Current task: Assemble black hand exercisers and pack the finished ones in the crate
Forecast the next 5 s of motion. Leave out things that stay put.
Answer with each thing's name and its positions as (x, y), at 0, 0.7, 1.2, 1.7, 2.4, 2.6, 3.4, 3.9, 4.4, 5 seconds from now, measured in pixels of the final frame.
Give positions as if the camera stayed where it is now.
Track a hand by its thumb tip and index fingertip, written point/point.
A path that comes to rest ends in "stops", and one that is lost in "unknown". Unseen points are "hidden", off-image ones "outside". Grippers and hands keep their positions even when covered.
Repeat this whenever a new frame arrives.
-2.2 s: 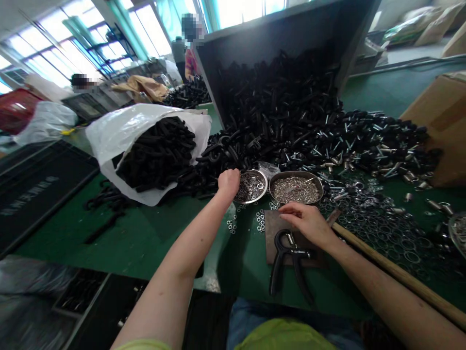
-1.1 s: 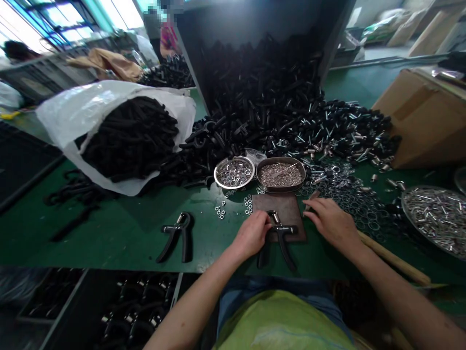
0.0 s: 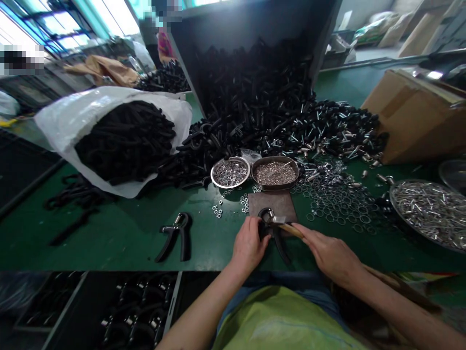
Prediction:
black hand exerciser: (270, 231) (269, 222) stops
wooden-handled hammer: (331, 253) (347, 215) stops
left hand: (267, 235)/(264, 222) (285, 241)/(279, 226) (272, 180)/(272, 180) (273, 176)/(273, 177) (246, 203)/(245, 205) (252, 208)/(250, 210) (265, 218)/(265, 219) (262, 221)/(262, 223) (264, 221)/(266, 221) (265, 221)/(266, 221)
right hand: (308, 241)/(294, 224) (290, 173)/(292, 176) (285, 174)/(287, 175) (284, 188)/(283, 186) (274, 204)/(274, 204) (272, 205)/(273, 204) (272, 205)/(272, 204) (273, 174)/(270, 177) (280, 197)/(283, 196) (277, 212)/(278, 211)

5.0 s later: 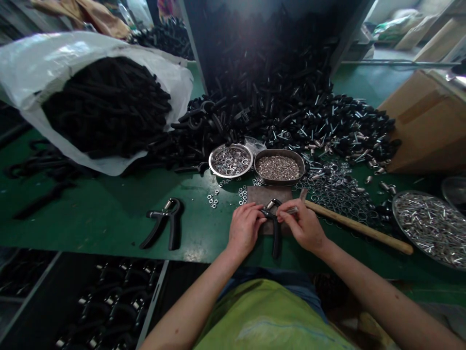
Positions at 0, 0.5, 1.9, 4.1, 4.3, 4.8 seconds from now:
black hand exerciser: (271, 220) (271, 219) (276, 220) (150, 226) stops
wooden-handled hammer: (352, 225) (352, 225) (341, 234) (341, 225) (361, 237) (361, 240)
left hand: (264, 219)/(266, 218) (266, 218)/(267, 218) (273, 216)/(267, 211) (239, 143)/(235, 138) (243, 130)/(235, 130) (234, 120)/(228, 114)
right hand: (281, 212)/(282, 210) (299, 179)/(295, 178) (323, 224)/(313, 208) (342, 231)/(334, 220) (342, 223)/(334, 213) (369, 191)/(360, 190)

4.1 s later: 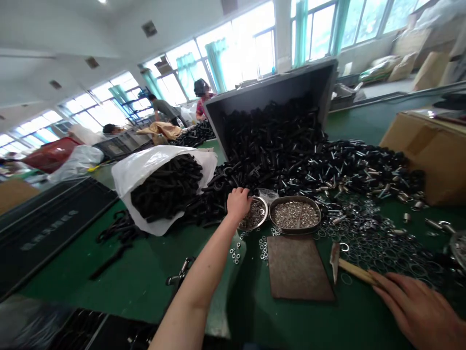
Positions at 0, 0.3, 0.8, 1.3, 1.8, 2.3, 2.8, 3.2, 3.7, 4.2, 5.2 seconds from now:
wooden-handled hammer: (386, 284) (422, 303) (418, 308) stops
black exerciser handle with screw socket: hidden hidden (243, 177) (215, 213) (237, 258) (245, 262) (266, 292) (292, 312) (298, 304) (286, 300) (288, 301)
small metal spring: hidden hidden hidden hidden (317, 268) (309, 282) (298, 288) (303, 280) (300, 275) (294, 269) (288, 268)
left hand: (251, 198)/(248, 194) (255, 186)/(248, 186) (246, 182)/(241, 177) (204, 201)/(209, 202) (233, 261)/(236, 260) (263, 267)/(260, 261) (293, 294)/(288, 288) (308, 299)/(302, 298) (326, 319)/(316, 308) (292, 276)/(300, 290) (288, 273)/(302, 289)
right hand: (385, 294)/(372, 278) (380, 281)/(367, 267) (405, 234)/(395, 233) (370, 220)/(368, 220) (314, 267)/(311, 255) (307, 280)/(308, 276) (298, 287)/(299, 281) (300, 287)/(297, 276) (305, 263)/(300, 257) (315, 242)/(314, 245) (352, 219)/(341, 216)

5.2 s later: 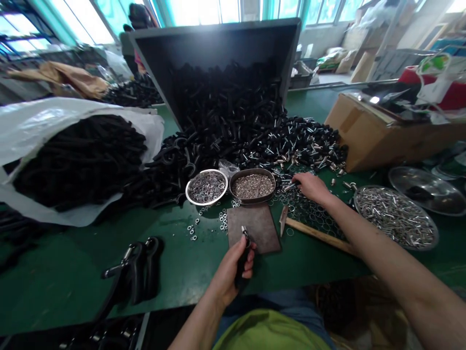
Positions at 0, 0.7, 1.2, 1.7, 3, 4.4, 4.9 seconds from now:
black exerciser handle with screw socket: (242, 259) (262, 243) (273, 256) (281, 217) (235, 240) (238, 235) (238, 236)
small metal spring: (245, 231) (256, 211) (270, 222) hidden (223, 219) (243, 221) (244, 221)
adjusting screw with black knob: (293, 182) (284, 212) (321, 188) (309, 200) (242, 235) (241, 241) (241, 242)
left hand: (244, 236)/(255, 247) (261, 218)/(270, 221) (280, 227)/(285, 235) (283, 193)/(291, 196) (232, 226)/(235, 227) (247, 247)/(236, 229) (247, 248)/(236, 228)
right hand: (299, 185)/(292, 183) (291, 204)/(286, 198) (323, 187)/(321, 185) (320, 203)/(316, 195) (242, 234)/(239, 228) (205, 173)/(206, 175) (207, 172)/(207, 173)

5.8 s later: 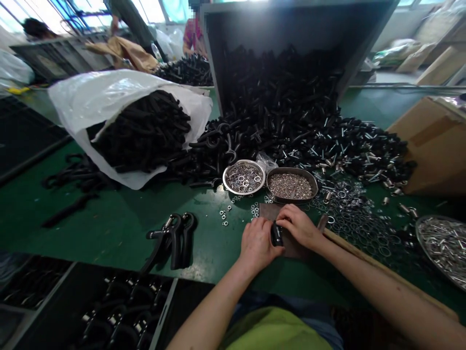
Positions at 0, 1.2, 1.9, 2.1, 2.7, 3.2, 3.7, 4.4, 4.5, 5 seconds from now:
wooden-handled hammer: (379, 267) (379, 267) (379, 267) (379, 267) (379, 267) (402, 274) (379, 274) (403, 276) stops
black exerciser handle with screw socket: (275, 235) (271, 230) (273, 246) (274, 245) (276, 241) (274, 239) (274, 239) (279, 228) (293, 239) (301, 245)
small metal spring: hidden (283, 222) (278, 217) (283, 219) (286, 223) (286, 227) (285, 226) (288, 215) (291, 217) (302, 227)
adjusting screw with black knob: (279, 240) hidden (267, 226) (269, 228) (275, 237) (280, 244) (280, 244) (287, 231) hidden hidden
left hand: (281, 248)/(274, 228) (287, 239)/(276, 218) (265, 221)/(282, 229) (269, 223)/(282, 228) (286, 255)/(284, 227) (285, 256)/(278, 230) (286, 256)/(279, 231) (298, 248)/(279, 226) (304, 253)/(295, 232) (235, 152)/(241, 153)
right hand: (278, 220)/(279, 224) (292, 183)/(293, 184) (285, 230)/(286, 232) (287, 232)/(288, 229) (295, 235)/(288, 229) (346, 245)/(349, 242) (332, 246)/(320, 228) (324, 242)/(320, 222) (306, 236)/(299, 222) (298, 239)/(295, 242)

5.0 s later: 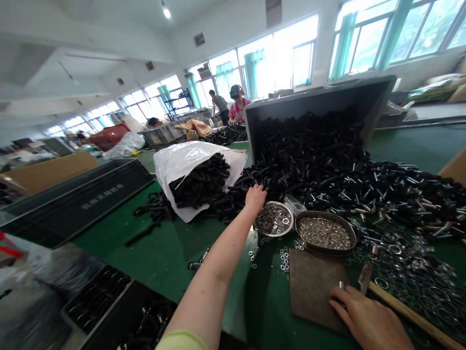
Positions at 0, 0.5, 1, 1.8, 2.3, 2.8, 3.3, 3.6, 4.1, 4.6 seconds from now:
black exerciser handle with screw socket: (345, 313) (341, 325) outside outside outside (329, 332) stops
small metal spring: (342, 286) (331, 273) (330, 285) (320, 291) (326, 309) (316, 287) stops
black hooked exerciser handle: hidden (279, 263) (312, 308) (299, 316) (312, 329) (302, 313) stops
left hand: (264, 196)/(269, 196) (283, 234)/(283, 238) (358, 340)/(319, 289) (333, 337)/(304, 274) outside/(315, 287) (283, 261)/(282, 253) (263, 240)/(264, 238) (269, 228)/(268, 227) (269, 222)/(269, 219) (279, 227)/(281, 227)
right hand: (336, 299)/(333, 304) (342, 289)/(329, 287) (339, 301)/(328, 304) (313, 299)/(318, 309) (319, 305)/(320, 311) (296, 232)/(294, 232) (279, 207)/(278, 205) (279, 216)/(279, 216) (280, 212)/(279, 213) (313, 245)/(311, 248)

